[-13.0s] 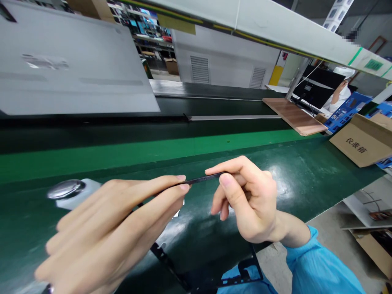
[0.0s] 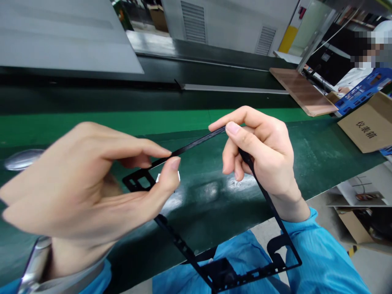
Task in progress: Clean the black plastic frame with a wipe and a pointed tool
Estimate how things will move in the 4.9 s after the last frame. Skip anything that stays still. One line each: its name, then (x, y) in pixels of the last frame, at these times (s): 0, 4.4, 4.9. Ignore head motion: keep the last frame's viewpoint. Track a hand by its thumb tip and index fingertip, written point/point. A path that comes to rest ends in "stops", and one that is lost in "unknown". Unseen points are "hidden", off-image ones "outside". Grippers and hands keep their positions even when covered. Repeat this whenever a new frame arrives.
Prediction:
black plastic frame: (213, 208) (179, 212) (190, 194)
right hand: (217, 117)/(212, 132) (204, 132)/(194, 169) (200, 146)/(201, 142)

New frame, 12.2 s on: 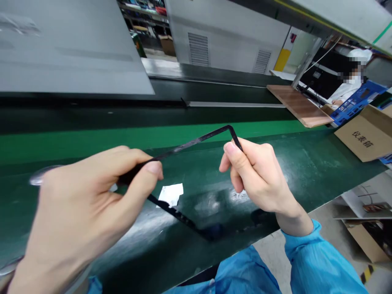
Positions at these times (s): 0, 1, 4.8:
black plastic frame: (199, 184) (203, 196) (208, 199)
right hand: (221, 144)/(223, 172) (208, 164)/(216, 187) (199, 165)/(198, 161)

